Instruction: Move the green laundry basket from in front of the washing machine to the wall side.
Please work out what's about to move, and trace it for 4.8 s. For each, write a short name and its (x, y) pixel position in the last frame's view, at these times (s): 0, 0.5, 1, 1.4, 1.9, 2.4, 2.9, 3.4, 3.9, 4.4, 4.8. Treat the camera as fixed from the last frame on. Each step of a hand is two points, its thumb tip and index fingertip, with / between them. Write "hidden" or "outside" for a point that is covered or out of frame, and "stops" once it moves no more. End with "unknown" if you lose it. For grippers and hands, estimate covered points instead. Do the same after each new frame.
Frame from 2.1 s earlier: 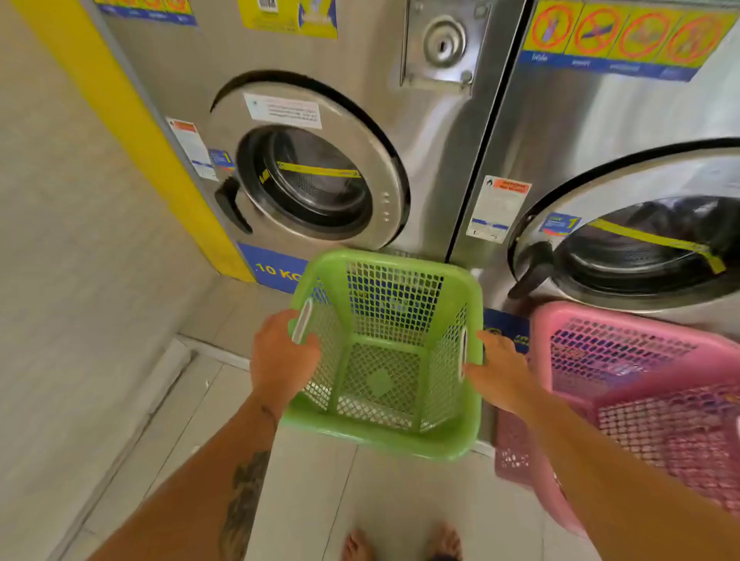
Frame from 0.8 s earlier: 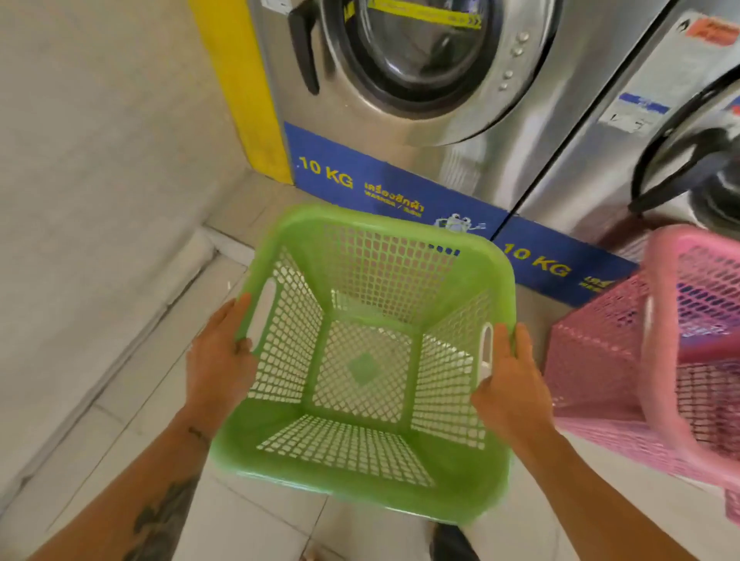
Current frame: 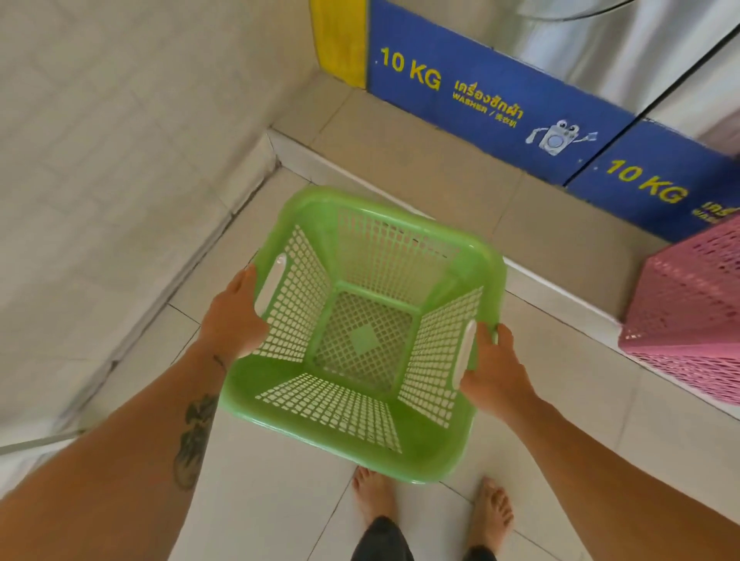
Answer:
green laundry basket: (365, 333) (308, 304) stops
pink laundry basket: (688, 312) (688, 312) (688, 312) outside outside outside (637, 413) (607, 437) (602, 417) stops
left hand: (252, 325)/(252, 264) (406, 263)/(418, 235) outside outside outside outside (592, 397)/(606, 348) (554, 436)/(575, 381) outside outside outside
right hand: (470, 377)/(479, 325) (622, 347)/(616, 295) outside outside outside outside outside outside outside outside outside

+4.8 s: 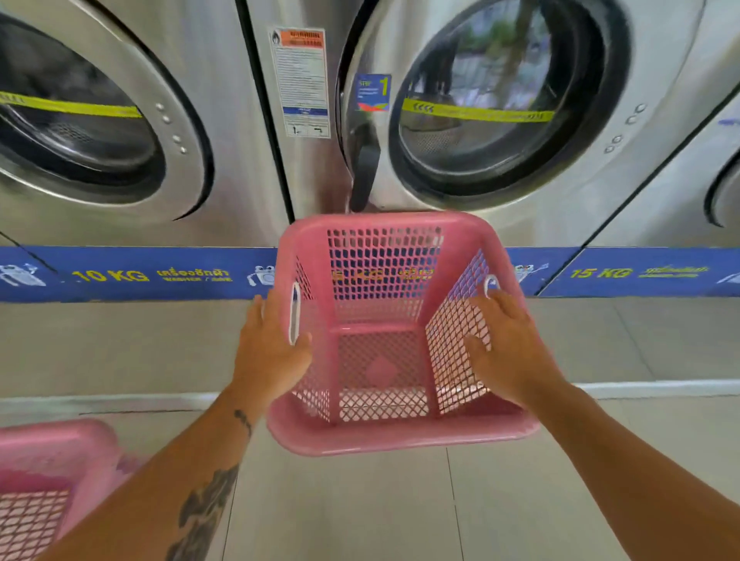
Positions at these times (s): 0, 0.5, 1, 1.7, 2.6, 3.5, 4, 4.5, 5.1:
pink laundry basket: (399, 332) (395, 342) (322, 485) (319, 530) (294, 436) (294, 436) (294, 436) hidden hidden
left hand: (308, 335)/(287, 286) (279, 369)/(281, 298) (142, 532)/(155, 449) outside/(152, 551) unknown
right hand: (476, 341)/(477, 301) (513, 360)/(499, 300) (428, 520)/(421, 458) outside/(395, 555) unknown

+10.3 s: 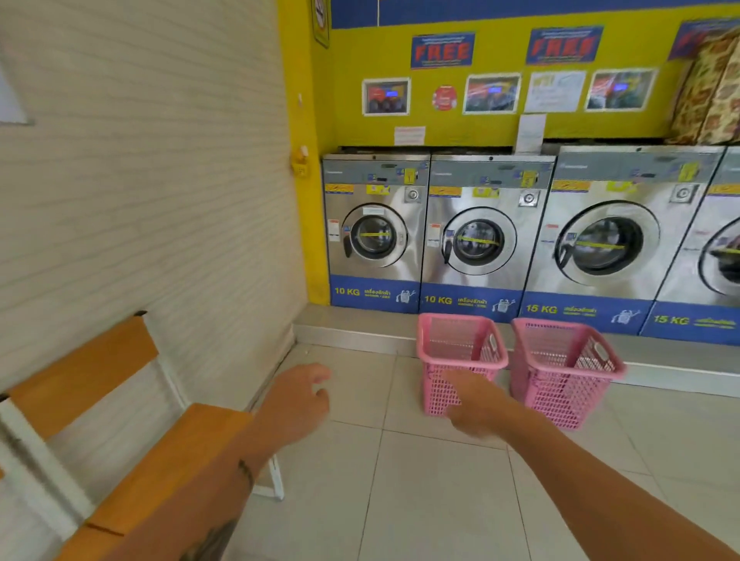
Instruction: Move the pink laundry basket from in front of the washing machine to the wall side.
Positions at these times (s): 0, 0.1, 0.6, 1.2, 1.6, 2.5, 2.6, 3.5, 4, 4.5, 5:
pink laundry basket: (460, 359) (460, 359) (460, 359) (460, 359) (460, 359) (457, 362) (454, 355) (435, 300) (400, 372) (300, 479) outside
left hand: (322, 394)/(330, 374) (345, 369)/(353, 353) (412, 281)/(423, 278) (442, 267)/(446, 269) (442, 283)/(442, 278) (429, 329)/(421, 313) (428, 322)/(421, 308) (413, 285)/(396, 269) (397, 391)/(364, 366) outside unknown
right hand: (456, 414)/(443, 392) (472, 393)/(457, 368) (506, 301)/(498, 291) (512, 269)/(511, 263) (497, 296)/(496, 292) (492, 330)/(488, 312) (490, 321)/(485, 304) (452, 261)/(437, 241) (394, 305)/(366, 286) (281, 374)/(233, 351) outside

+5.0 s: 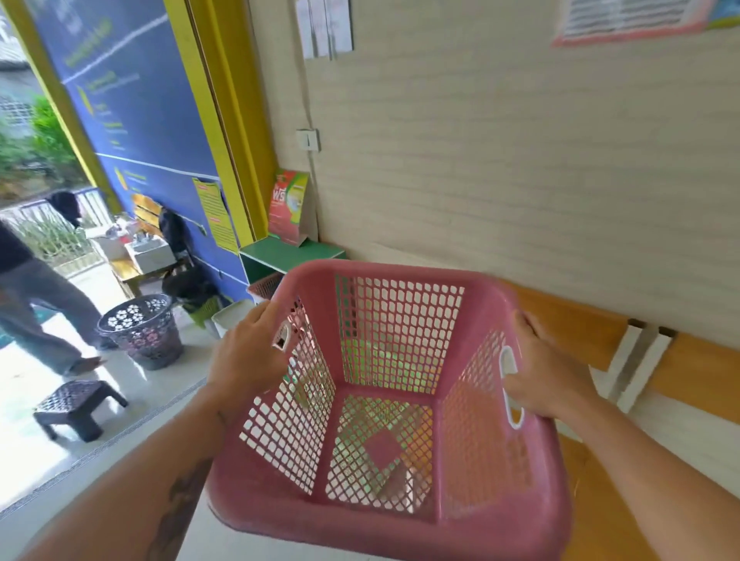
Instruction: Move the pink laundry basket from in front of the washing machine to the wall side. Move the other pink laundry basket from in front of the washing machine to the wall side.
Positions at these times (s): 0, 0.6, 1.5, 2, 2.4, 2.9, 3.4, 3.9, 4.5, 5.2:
pink laundry basket: (393, 411) (347, 320) (356, 377) (363, 386) stops
left hand: (279, 346)/(292, 297) (298, 272)/(308, 252) (320, 358)/(341, 335) (332, 351)/(343, 343) (381, 344)/(394, 348) (603, 512)/(640, 526) unknown
right hand: (513, 374)/(515, 309) (424, 315)/(440, 278) (394, 400)/(419, 373) (399, 388)/(414, 381) (427, 431)/(458, 433) outside unknown

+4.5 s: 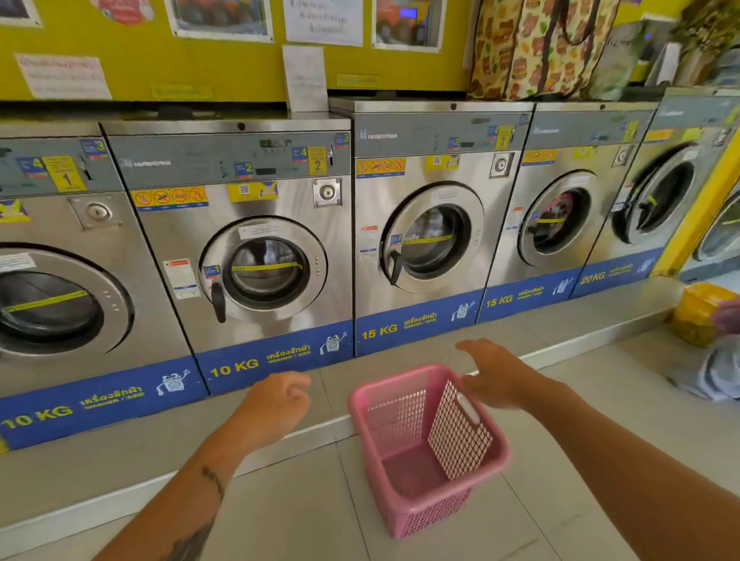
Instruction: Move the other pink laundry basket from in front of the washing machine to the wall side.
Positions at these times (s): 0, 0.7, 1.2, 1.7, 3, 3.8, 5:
pink laundry basket: (425, 448) (425, 448) (423, 449) (426, 445) outside hidden hidden
left hand: (307, 389)/(316, 374) (409, 375)/(398, 368) (395, 432)/(376, 411) (381, 431)/(362, 401) unknown
right hand: (460, 376)/(458, 343) (485, 357)/(477, 343) (470, 411)/(460, 380) (468, 394)/(455, 364) (462, 488)/(400, 443) unknown

